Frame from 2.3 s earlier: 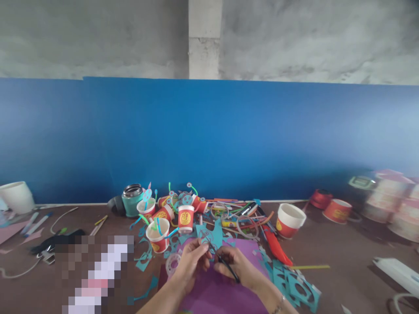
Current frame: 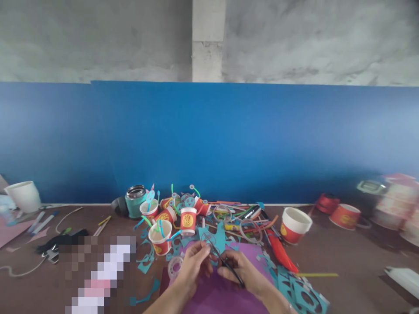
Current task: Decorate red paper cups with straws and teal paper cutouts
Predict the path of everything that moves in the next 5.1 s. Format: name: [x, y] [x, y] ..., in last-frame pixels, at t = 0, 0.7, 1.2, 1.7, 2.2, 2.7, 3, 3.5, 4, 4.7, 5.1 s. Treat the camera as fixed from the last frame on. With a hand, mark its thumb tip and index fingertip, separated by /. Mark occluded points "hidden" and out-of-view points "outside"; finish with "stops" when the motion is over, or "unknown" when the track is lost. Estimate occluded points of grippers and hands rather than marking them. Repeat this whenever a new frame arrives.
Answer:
black-handled scissors: [226, 263] [225, 264] [225, 264] [225, 265] [226, 264] [226, 264] [228, 266] [234, 256] [223, 253] [227, 252] [237, 248]
small teal paper ring cutout: [211, 249] [211, 251] [212, 251] [212, 252] [211, 251] [211, 252] [212, 254] [211, 260] [213, 268] [215, 280] [215, 280]
left hand: [212, 244]/[208, 252] [212, 246]/[208, 253] [212, 248]/[209, 252] [213, 248]/[209, 254] [212, 246]/[208, 252] [213, 249]/[208, 254] [212, 251]/[207, 256] [213, 258]/[208, 267] [206, 266]/[211, 254] [209, 265]/[215, 261] [207, 261]/[210, 243]
right hand: [216, 273]/[221, 270] [216, 271]/[221, 271] [216, 271]/[220, 270] [217, 274]/[221, 273] [216, 276]/[221, 271] [217, 276]/[222, 272] [218, 276]/[224, 274] [225, 253]/[225, 244] [226, 265]/[215, 248] [221, 259]/[217, 248] [225, 246]/[229, 239]

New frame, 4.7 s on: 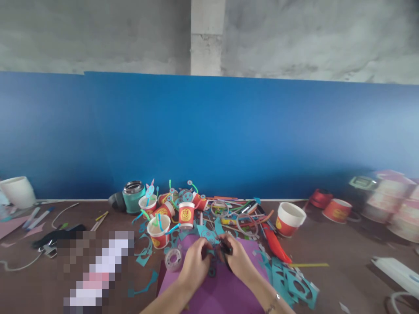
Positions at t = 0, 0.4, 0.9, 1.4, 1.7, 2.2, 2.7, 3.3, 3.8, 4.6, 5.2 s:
black-handled scissors: [224, 245] [233, 241] [228, 246] [221, 254] stops
left hand: [207, 258]/[212, 253] [204, 254]/[207, 236] [205, 234]/[201, 239] [209, 237]/[204, 245] stops
right hand: [218, 252]/[214, 241] [222, 239]/[226, 232] [216, 246]/[218, 242] [210, 260]/[212, 261] [209, 257]/[213, 260] [210, 257]/[215, 261] [210, 257]/[216, 260] [209, 258]/[214, 262] stops

